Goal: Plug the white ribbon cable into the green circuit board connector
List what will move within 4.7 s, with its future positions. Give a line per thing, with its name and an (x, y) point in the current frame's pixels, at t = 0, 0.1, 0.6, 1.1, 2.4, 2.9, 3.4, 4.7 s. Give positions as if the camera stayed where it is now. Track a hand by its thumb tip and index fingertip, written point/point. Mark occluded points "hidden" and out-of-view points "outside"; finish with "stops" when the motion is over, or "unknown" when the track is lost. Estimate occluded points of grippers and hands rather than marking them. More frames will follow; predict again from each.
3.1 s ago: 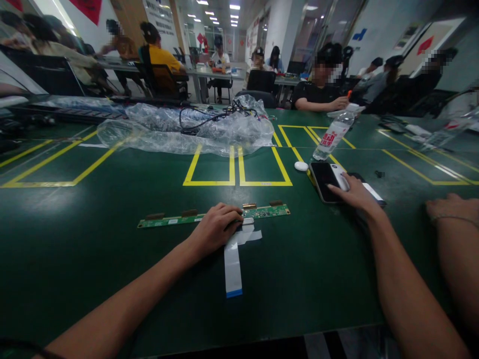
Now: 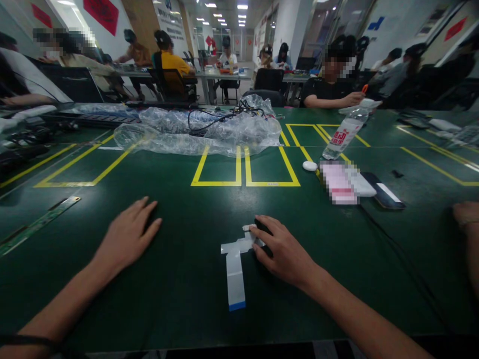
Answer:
white ribbon cable with blue tip: (234, 265) (234, 265) (233, 270) (231, 266) (198, 267) (188, 265) (179, 263) (230, 262)
long green circuit board: (34, 227) (58, 228) (145, 229) (215, 218) (189, 221) (113, 223) (31, 226) hidden

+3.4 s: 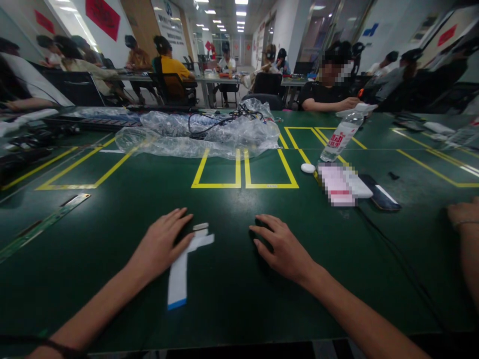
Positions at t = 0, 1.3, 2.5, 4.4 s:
white ribbon cable with blue tip: (180, 264) (230, 262) (227, 257) (152, 266)
long green circuit board: (37, 227) hidden (213, 217) (69, 206)

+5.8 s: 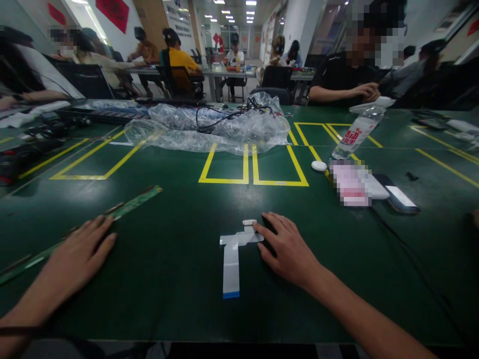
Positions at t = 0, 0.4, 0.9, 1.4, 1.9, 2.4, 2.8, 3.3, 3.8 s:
white ribbon cable with blue tip: (231, 255) (231, 261) (232, 258) (229, 255) (228, 255) (228, 254) (207, 260) (166, 257) (122, 254)
long green circuit board: (82, 232) (221, 213) (223, 213) (222, 214) (223, 213) (223, 214) (195, 220) (124, 216) (41, 211)
left hand: (132, 236)/(135, 216) (243, 227)/(252, 215) (243, 225)/(248, 222) (242, 222)/(246, 223) (242, 223)/(246, 222) (243, 221)/(245, 222) (216, 230)/(222, 221) unknown

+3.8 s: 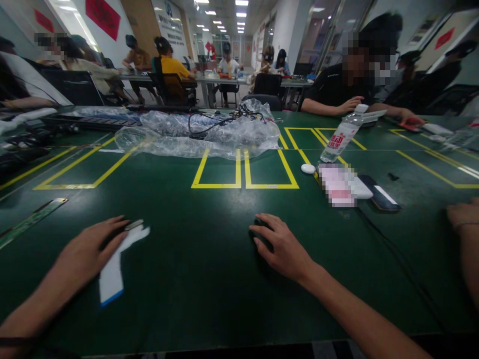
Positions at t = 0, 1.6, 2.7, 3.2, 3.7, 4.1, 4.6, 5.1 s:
white ribbon cable with blue tip: (112, 264) (223, 257) (225, 259) (220, 256) (220, 255) (218, 256) (169, 260) (116, 263)
long green circuit board: (26, 223) (77, 239) (219, 215) (219, 215) (218, 215) (217, 214) (137, 217) (52, 220)
left hand: (144, 235)/(149, 223) (131, 244)/(133, 221) (238, 228)/(245, 225) (238, 226)/(245, 225) (238, 224)/(244, 225) (232, 229)/(242, 221) unknown

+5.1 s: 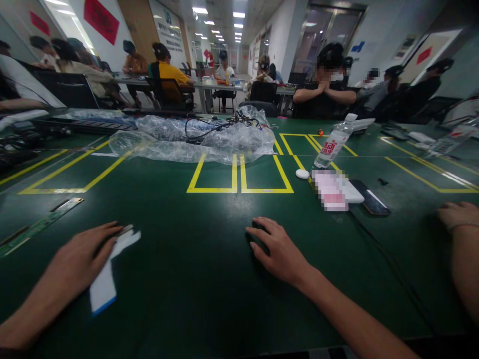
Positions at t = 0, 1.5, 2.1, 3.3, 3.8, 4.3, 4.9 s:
white ribbon cable with blue tip: (105, 272) (223, 269) (222, 270) (193, 272) (161, 267) (128, 261) (223, 270)
long green circuit board: (36, 227) hidden (205, 227) (169, 234) (103, 233) (9, 232) (9, 232)
right hand: (254, 245)/(247, 229) (252, 251)/(244, 232) (251, 254)/(242, 234) (254, 245)/(247, 225) (255, 244)/(247, 228) (255, 245)/(246, 231) (251, 254)/(243, 233)

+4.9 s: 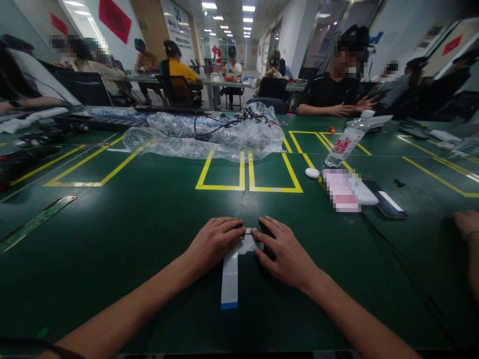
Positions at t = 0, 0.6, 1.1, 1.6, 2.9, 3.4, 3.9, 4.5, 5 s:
white ribbon cable with blue tip: (231, 266) (230, 264) (230, 267) (231, 267) (169, 263) hidden hidden (236, 264) (234, 262)
long green circuit board: (32, 224) (121, 223) (174, 222) (215, 223) (172, 220) (111, 220) (41, 219) stops

